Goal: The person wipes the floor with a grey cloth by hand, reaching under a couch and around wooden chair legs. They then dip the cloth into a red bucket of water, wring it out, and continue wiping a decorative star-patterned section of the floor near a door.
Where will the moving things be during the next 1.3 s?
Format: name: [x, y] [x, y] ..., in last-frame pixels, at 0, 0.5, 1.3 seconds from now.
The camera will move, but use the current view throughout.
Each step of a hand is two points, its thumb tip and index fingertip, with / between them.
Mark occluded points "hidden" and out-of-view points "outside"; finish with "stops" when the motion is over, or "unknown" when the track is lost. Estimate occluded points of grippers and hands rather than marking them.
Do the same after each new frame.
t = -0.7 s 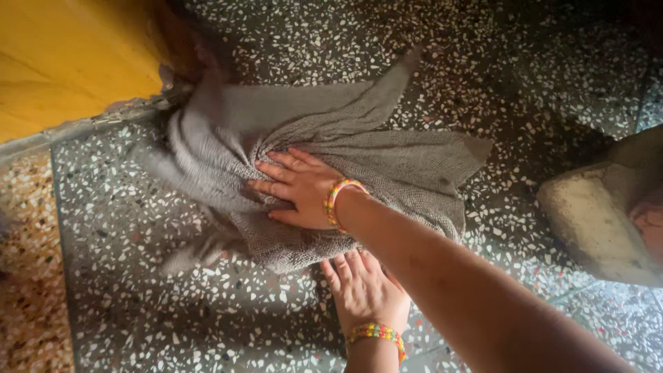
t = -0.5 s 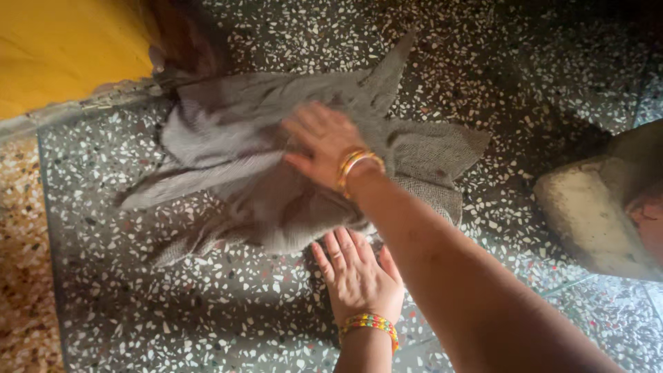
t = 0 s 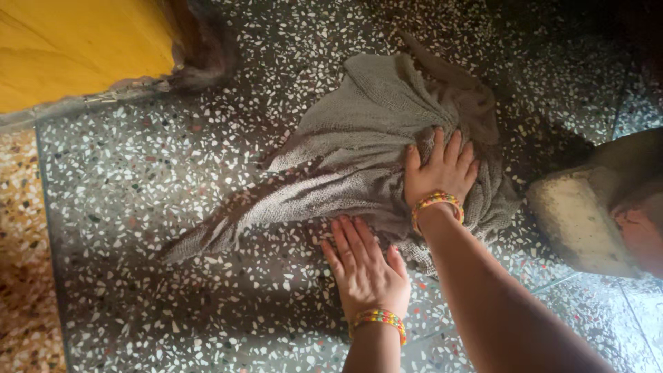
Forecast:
grey cloth: [399, 150] [404, 140] [427, 66]
left hand: [394, 247]/[354, 219] [367, 171]/[332, 144] [339, 7]/outside
right hand: [412, 149]/[443, 128] [413, 123]/[447, 103] [432, 51]/[462, 29]

